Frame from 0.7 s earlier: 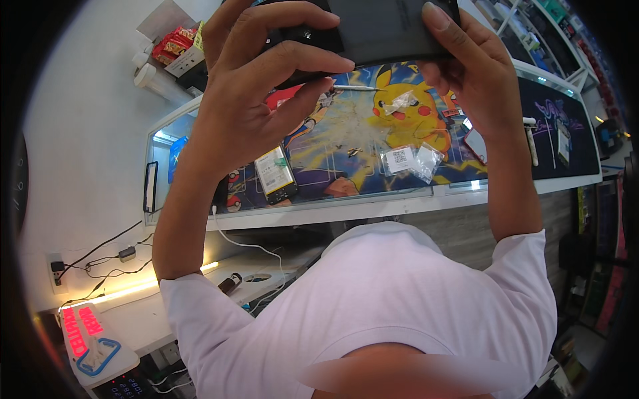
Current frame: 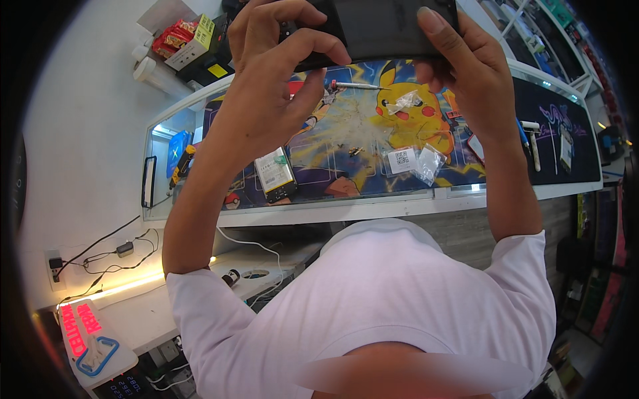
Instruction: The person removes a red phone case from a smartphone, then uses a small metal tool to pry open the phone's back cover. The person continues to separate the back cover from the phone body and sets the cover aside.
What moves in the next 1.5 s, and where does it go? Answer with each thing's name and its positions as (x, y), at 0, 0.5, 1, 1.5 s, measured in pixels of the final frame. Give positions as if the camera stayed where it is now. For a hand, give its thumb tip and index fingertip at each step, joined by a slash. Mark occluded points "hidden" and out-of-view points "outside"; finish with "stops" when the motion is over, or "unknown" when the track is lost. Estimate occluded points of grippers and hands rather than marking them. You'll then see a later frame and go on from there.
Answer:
black smartphone: (367, 30) (370, 56) (371, 81) (372, 77)
left hand: (309, 77)/(330, 63) (347, 106)/(363, 83) (334, 117)/(351, 104) (325, 108)/(345, 95)
right hand: (431, 12)/(408, 26) (423, 38)/(412, 55) (412, 51)/(400, 72) (421, 29)/(399, 49)

